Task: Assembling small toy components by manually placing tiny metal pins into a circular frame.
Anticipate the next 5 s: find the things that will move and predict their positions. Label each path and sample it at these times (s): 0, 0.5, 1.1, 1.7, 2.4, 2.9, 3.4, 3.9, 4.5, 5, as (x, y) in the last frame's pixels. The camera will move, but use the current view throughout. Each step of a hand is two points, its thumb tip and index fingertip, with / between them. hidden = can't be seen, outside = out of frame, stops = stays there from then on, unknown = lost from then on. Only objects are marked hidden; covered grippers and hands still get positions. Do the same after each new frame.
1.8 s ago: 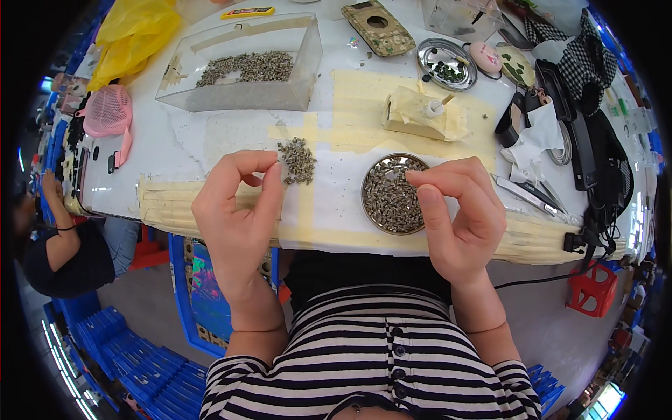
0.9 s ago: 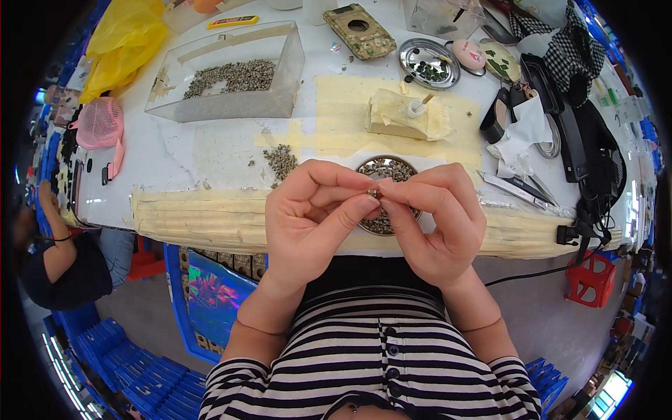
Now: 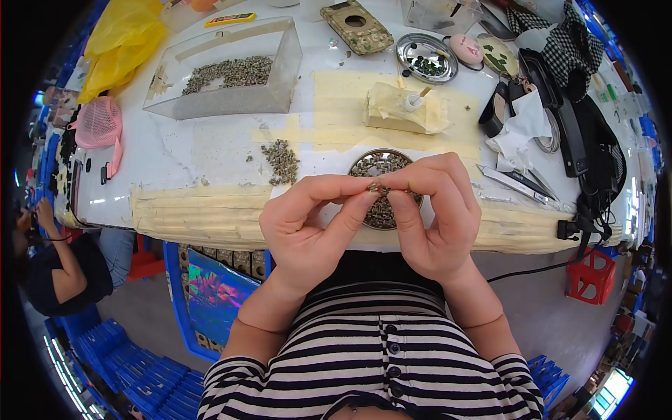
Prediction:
tiny camouflage toy part: (377, 188) (374, 187) (378, 191) (378, 189) (384, 161) (373, 164) (378, 166) (380, 167) (379, 169) (370, 168)
short tan applicator stick: (424, 92) (424, 92) (424, 92) (424, 92) (424, 92) (429, 96) (435, 145) (426, 145) (439, 138) (426, 103)
left hand: (364, 200)/(362, 181) (366, 200)/(359, 183) (370, 202)/(366, 187) (370, 201)/(368, 187) (373, 169)/(371, 157) (359, 175)/(359, 162) (368, 175)/(368, 162) (370, 177)/(369, 160) (370, 177)/(367, 161) (364, 179)/(360, 159)
right hand: (383, 192)/(389, 181) (381, 198)/(380, 180) (379, 200)/(385, 186) (378, 201)/(384, 185) (444, 104)/(452, 92) (437, 103)/(444, 96) (429, 137)/(434, 138) (422, 136)/(425, 138) (438, 129)/(441, 130) (430, 110)/(438, 106)

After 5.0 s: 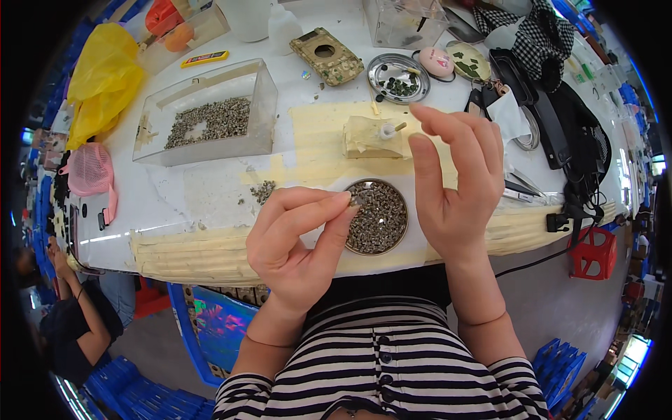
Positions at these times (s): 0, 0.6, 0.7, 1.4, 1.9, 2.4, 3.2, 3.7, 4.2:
tiny camouflage toy part: (353, 202) (363, 207) (363, 209) (361, 206) (357, 202) (360, 204) (372, 214) (362, 207) (361, 212)
left hand: (349, 211)/(343, 196) (356, 215)/(352, 203) (357, 216)/(353, 205) (351, 211)/(349, 203) (350, 208)/(348, 201) (351, 210)/(349, 203) (361, 224)/(365, 212) (352, 212)/(352, 205) (356, 218)/(353, 210)
right hand: (403, 139)/(411, 133) (361, 203)/(368, 204) (361, 206)/(369, 205) (360, 224)/(359, 200) (362, 221)/(361, 199) (362, 222)/(364, 197) (376, 222)/(376, 207) (366, 228)/(366, 206) (370, 229)/(366, 204)

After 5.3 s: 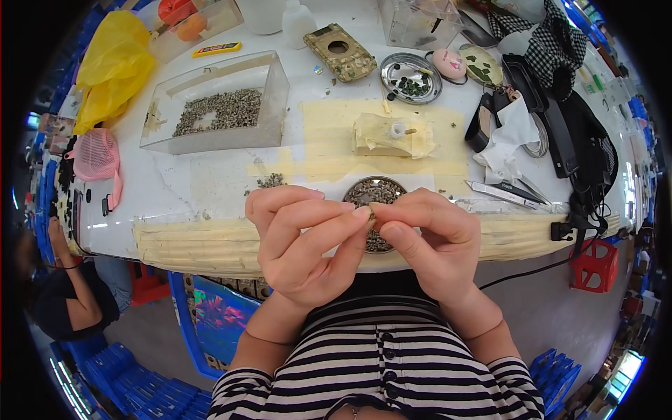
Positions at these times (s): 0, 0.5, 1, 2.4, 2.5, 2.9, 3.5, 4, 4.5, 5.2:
tiny camouflage toy part: (372, 213) (381, 218) (372, 208) (386, 218) (385, 220) (386, 208) (382, 217) (377, 209) (373, 207) (369, 209)
right hand: (377, 233)/(374, 207) (383, 227)/(384, 208) (379, 229)/(376, 205) (387, 216)/(388, 211) (389, 215)/(386, 215) (387, 205)/(400, 205) (384, 214)/(380, 212) (381, 218)/(384, 206) (383, 227)/(375, 200) (390, 226)/(375, 199)

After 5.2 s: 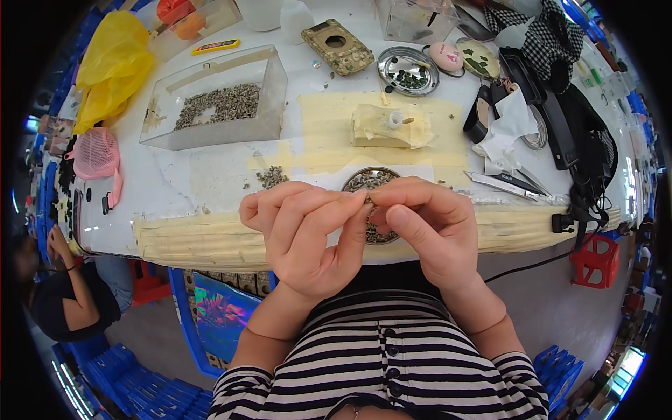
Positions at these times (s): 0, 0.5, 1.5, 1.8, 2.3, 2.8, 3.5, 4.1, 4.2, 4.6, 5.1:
tiny camouflage toy part: (369, 198) (375, 201) (384, 202) (380, 195) (376, 194) (370, 194) (383, 215) (384, 206) (381, 196) (374, 194) (388, 209)
left hand: (358, 207)/(362, 196) (355, 204)/(362, 195) (364, 208)/(371, 198) (360, 203)/(370, 192) (358, 201)/(364, 191) (355, 201)/(360, 193) (364, 217)/(372, 210) (365, 209)/(371, 202) (362, 204)/(369, 197) (358, 200)/(363, 195) (364, 217)/(376, 205)
right hand: (389, 215)/(374, 188) (375, 216)/(376, 195) (385, 209)/(375, 199) (381, 205)/(386, 192) (375, 208)/(382, 190) (381, 214)/(372, 188) (388, 214)/(377, 203) (386, 212)/(391, 202) (381, 208)/(389, 197) (379, 213)/(379, 188) (390, 217)/(377, 203)

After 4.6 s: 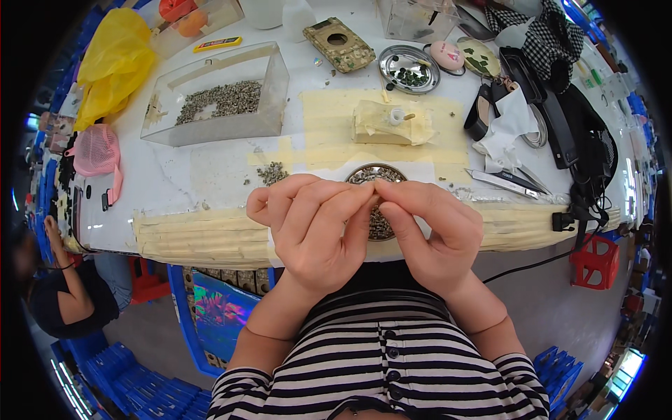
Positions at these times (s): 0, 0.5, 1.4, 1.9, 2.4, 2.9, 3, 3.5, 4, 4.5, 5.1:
tiny camouflage toy part: (375, 190) (389, 205) (374, 194) (378, 192) (372, 191) (383, 201) (382, 200) (375, 190) (376, 193) (377, 201) (373, 192)
left hand: (359, 196)/(364, 191) (365, 213)/(377, 201) (363, 200)/(365, 192) (359, 197)/(365, 192) (359, 198)/(361, 190) (363, 207)/(371, 195) (363, 205)/(370, 195) (363, 197)/(366, 188) (364, 202)/(368, 192) (359, 208)/(369, 191) (360, 199)/(364, 189)
right hand: (380, 209)/(380, 184) (391, 213)/(378, 199) (384, 212)/(378, 191) (378, 208)/(378, 185) (379, 211)/(376, 185) (384, 211)/(374, 194) (386, 208)/(378, 193) (380, 209)/(379, 188) (379, 209)/(383, 190) (378, 215)/(371, 192) (380, 204)/(376, 184)

